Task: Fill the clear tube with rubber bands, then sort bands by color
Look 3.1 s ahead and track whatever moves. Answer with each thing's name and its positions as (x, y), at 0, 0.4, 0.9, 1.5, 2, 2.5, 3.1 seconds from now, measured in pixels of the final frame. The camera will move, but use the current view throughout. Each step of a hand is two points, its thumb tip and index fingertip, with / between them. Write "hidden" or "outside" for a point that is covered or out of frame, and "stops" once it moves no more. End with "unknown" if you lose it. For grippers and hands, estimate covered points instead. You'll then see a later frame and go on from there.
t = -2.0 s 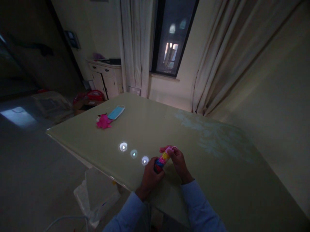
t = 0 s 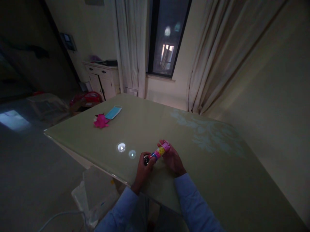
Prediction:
left hand: (154, 156)/(150, 155) (155, 156)/(151, 157) (147, 153)/(149, 154) (145, 153)/(146, 156) (146, 153)/(147, 156) (144, 152)/(146, 156) (143, 152)/(146, 157)

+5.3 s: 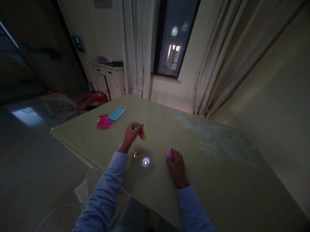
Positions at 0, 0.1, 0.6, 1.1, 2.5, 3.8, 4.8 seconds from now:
clear plastic tube: hidden (140, 132) (142, 134) (144, 135) (142, 139) stops
right hand: (168, 156)/(170, 150) (169, 157)/(170, 150) (152, 150)/(154, 145) (148, 148)/(150, 140) (145, 148)/(145, 143) (144, 148)/(143, 148) (148, 146)/(146, 146)

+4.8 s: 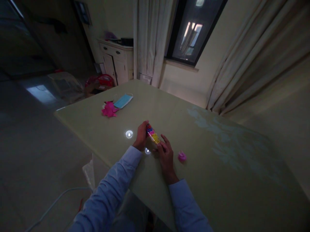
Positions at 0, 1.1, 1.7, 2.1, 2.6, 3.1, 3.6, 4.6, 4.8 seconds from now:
clear plastic tube: (153, 134) (150, 132) (151, 131) (154, 136) (155, 141) (152, 140) (151, 141) (144, 136) (145, 136)
bunch of colorful rubber bands: (153, 133) (151, 135) (152, 132) (154, 136) (154, 140) (151, 139) (151, 140) (148, 141) (148, 141)
left hand: (147, 120)/(148, 126) (153, 124)/(149, 124) (151, 117)/(149, 120) (147, 122)/(149, 127) (149, 123)/(150, 129) (143, 124)/(145, 128) (142, 126)/(145, 130) (146, 127)/(144, 129) (148, 128)/(145, 130)
right hand: (158, 143)/(155, 142) (157, 146)/(155, 140) (156, 147)/(154, 139) (160, 150)/(155, 141) (156, 153)/(154, 146) (161, 151)/(155, 147) (160, 148)/(155, 152) (154, 147)/(155, 149) (153, 148)/(155, 149)

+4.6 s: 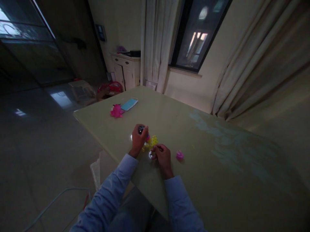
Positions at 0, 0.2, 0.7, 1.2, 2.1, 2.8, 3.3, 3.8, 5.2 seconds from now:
clear plastic tube: (145, 134) (145, 134) (145, 133) (142, 129) (144, 129) (144, 134) (147, 141) (146, 144) (150, 143)
left hand: (147, 126)/(145, 128) (148, 127)/(146, 129) (150, 130)/(147, 128) (146, 123)/(144, 124) (149, 124)/(148, 125) (138, 123)/(140, 127) (144, 127)/(144, 132) (141, 128)/(143, 132) (148, 129)/(148, 133)
right hand: (153, 145)/(154, 147) (152, 145)/(155, 147) (174, 145)/(175, 145) (196, 148)/(194, 150) (162, 148)/(161, 149) (146, 148)/(147, 138) (141, 154)/(147, 139) (146, 154)/(143, 145) (145, 154)/(149, 140)

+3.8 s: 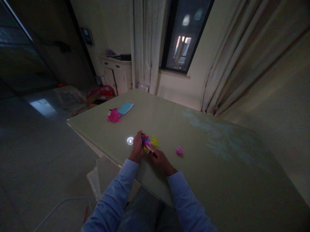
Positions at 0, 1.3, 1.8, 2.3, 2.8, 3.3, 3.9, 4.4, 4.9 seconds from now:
clear plastic tube: (148, 144) (152, 143) (152, 144) (151, 143) (151, 144) (152, 142) (151, 142) (150, 135) (146, 135)
left hand: (142, 130)/(144, 134) (148, 130)/(149, 134) (147, 130)/(148, 133) unknown
right hand: (149, 154)/(145, 145) (148, 154)/(150, 140) (151, 154)/(149, 143) (152, 154)/(149, 147) (153, 153)/(151, 154) (157, 148)/(154, 144) (159, 148)/(156, 145) (159, 149)/(159, 143) (160, 150)/(159, 143)

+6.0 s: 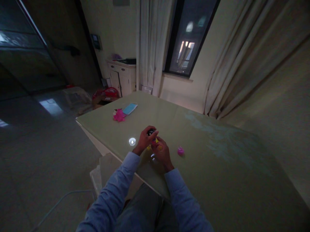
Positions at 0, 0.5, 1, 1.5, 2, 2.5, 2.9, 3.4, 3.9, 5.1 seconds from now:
clear plastic tube: (152, 135) (153, 135) (153, 135) (154, 136) (155, 135) (156, 133) (155, 132) (156, 128) (159, 128) (158, 132)
bunch of colorful rubber bands: (155, 141) (157, 142) (155, 144) (154, 148) stops
left hand: (157, 131)/(156, 130) (159, 132)/(158, 131) (159, 133)/(158, 131) (159, 133)/(158, 131) (161, 132)/(159, 131) (163, 130)/(162, 129) (161, 126)/(159, 126) (163, 126)/(161, 124) (165, 125)/(164, 123) (160, 120)/(163, 126)
right hand: (152, 144)/(153, 146) (154, 145)/(156, 148) (153, 146)/(155, 146) (153, 148)/(154, 150) (155, 147)/(159, 149) (161, 152)/(165, 156) (161, 154)/(166, 159) (159, 150)/(164, 156) (162, 153)/(167, 158) (155, 142)/(157, 141)

